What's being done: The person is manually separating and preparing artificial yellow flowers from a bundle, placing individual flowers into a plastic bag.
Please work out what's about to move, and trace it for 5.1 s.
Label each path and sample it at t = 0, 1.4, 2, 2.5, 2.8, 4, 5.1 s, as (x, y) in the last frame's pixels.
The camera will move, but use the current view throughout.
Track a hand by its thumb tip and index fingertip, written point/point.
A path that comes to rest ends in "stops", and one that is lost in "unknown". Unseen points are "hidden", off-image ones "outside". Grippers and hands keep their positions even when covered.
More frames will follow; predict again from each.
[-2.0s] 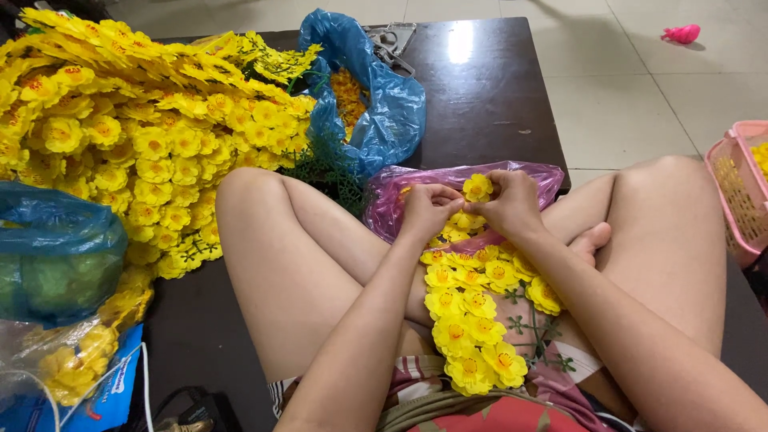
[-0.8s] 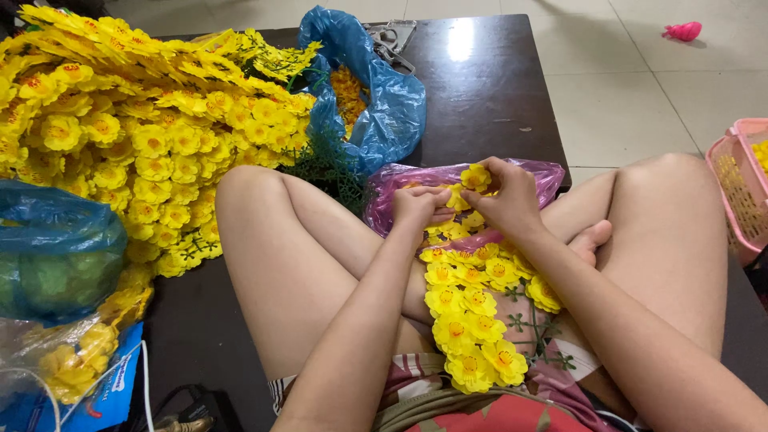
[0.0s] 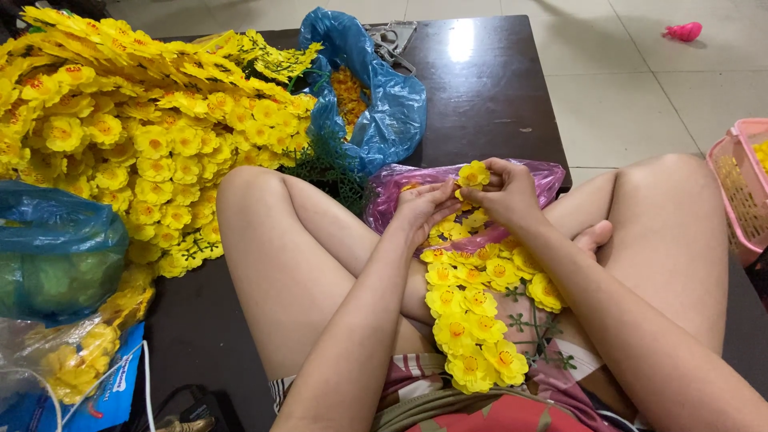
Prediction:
left hand: (453, 177)/(453, 184) (457, 180)/(454, 182) (462, 187)/(453, 180) (467, 242)/(464, 226) (457, 241)/(452, 218) (428, 171)/(437, 191) (457, 193)/(455, 188)
right hand: (460, 194)/(466, 168) (460, 187)/(470, 166) (462, 191)/(472, 172) (465, 189)/(476, 184) (463, 183)/(470, 181) (466, 210)/(472, 187) (464, 196)/(474, 172)

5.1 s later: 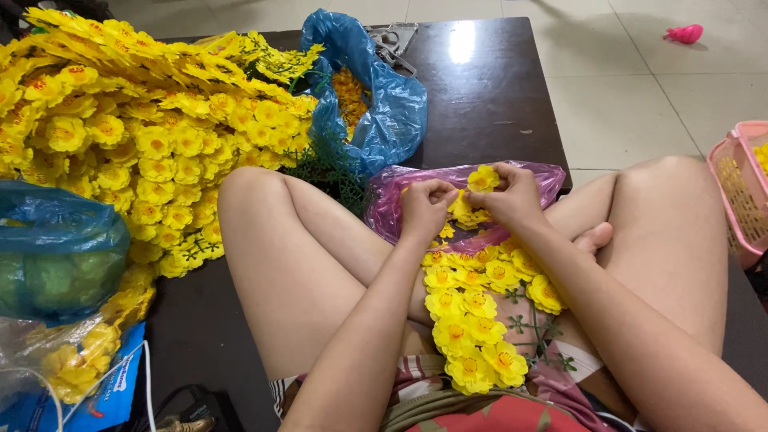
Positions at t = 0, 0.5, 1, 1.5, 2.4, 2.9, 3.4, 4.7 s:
yellow artificial flower: (482, 179) (483, 184) (478, 186) (475, 190) (470, 190) (473, 192) (474, 190) (472, 182)
left hand: (458, 195)/(456, 189) (460, 200)/(464, 198) (459, 204)/(462, 205) (460, 207)/(461, 207) (458, 205)/(458, 207) (462, 211)/(461, 213) (460, 210)/(460, 212) (455, 182)/(453, 189)
right hand: (465, 197)/(475, 174) (469, 201)/(479, 180) (466, 204)/(474, 184) (465, 207)/(470, 189) (459, 209)/(463, 186) (461, 211)/(467, 189) (462, 209)/(467, 187) (457, 201)/(465, 174)

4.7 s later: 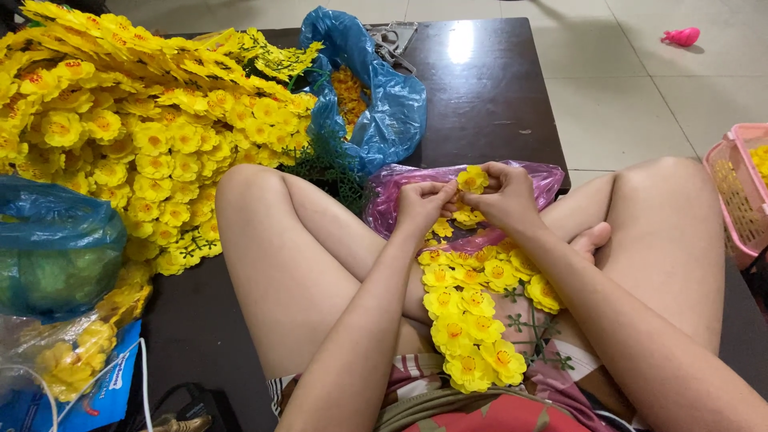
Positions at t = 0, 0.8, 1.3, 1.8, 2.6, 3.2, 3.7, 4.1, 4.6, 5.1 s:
left hand: (455, 180)/(453, 186) (452, 179)/(453, 186) (451, 183)/(452, 186) (457, 193)/(459, 190) (460, 201)/(459, 190) (451, 203)/(456, 194) (461, 199)/(461, 191) (456, 194)/(454, 188) (461, 196)/(460, 190) (451, 191)/(451, 187)
right hand: (458, 198)/(466, 171) (460, 193)/(467, 169) (459, 193)/(466, 170) (462, 194)/(472, 172) (462, 196)/(475, 180) (459, 199)/(471, 182) (470, 199)/(481, 181) (460, 199)/(474, 183) stops

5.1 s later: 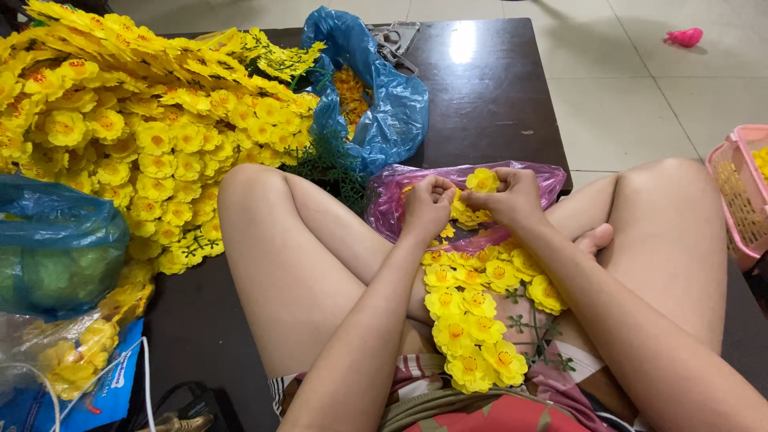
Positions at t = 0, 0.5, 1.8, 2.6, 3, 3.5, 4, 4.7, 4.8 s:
left hand: (453, 191)/(453, 187) (461, 199)/(467, 190) (460, 190)/(461, 193) (458, 189)/(461, 194) (465, 202)/(467, 202) (469, 210)/(469, 210) stops
right hand: (464, 197)/(475, 181) (464, 200)/(475, 183) (468, 195)/(478, 179) (466, 194)/(477, 181) (466, 202)/(481, 190) stops

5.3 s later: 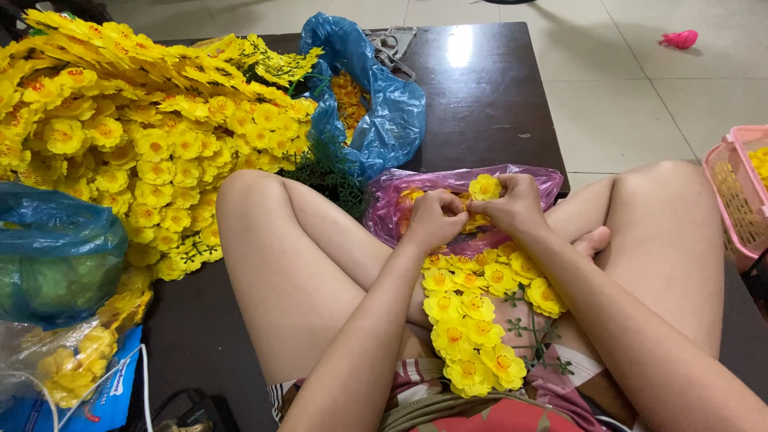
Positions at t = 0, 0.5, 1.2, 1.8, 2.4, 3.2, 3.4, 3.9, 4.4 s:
left hand: (469, 217)/(467, 215) (463, 215)/(466, 215) (461, 209)/(463, 212) (458, 201)/(456, 203) (464, 187)/(459, 202) (454, 188)/(444, 178) (465, 194)/(451, 177) (468, 204)/(459, 186) (461, 208)/(451, 200)
right hand: (465, 207)/(480, 194) (463, 210)/(479, 196) (462, 208)/(479, 193) (465, 199)/(482, 184) (459, 201)/(474, 182) (455, 201)/(470, 181) (464, 196)/(475, 183) (470, 198)/(488, 182) (463, 208)/(473, 188)

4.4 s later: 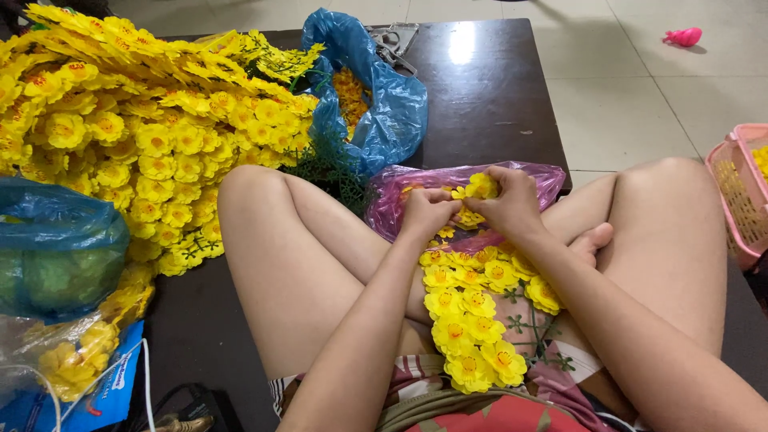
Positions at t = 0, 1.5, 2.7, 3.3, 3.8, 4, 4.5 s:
yellow artificial flower: (481, 185) (500, 174) (456, 186) (461, 184) stops
small yellow flower piece: (458, 193) (441, 189) hidden hidden hidden hidden hidden
left hand: (463, 204)/(453, 196) (443, 194)/(444, 190) (449, 180)/(451, 177) (452, 177)/(453, 175) (452, 178)/(454, 177) (452, 180)/(454, 181) (453, 188)/(450, 177)
right hand: (465, 203)/(475, 183) (468, 186)/(501, 170) (451, 196)/(461, 183) (451, 195)/(463, 187) (451, 196)/(465, 192) (453, 197)/(467, 191) (456, 195)/(468, 175)

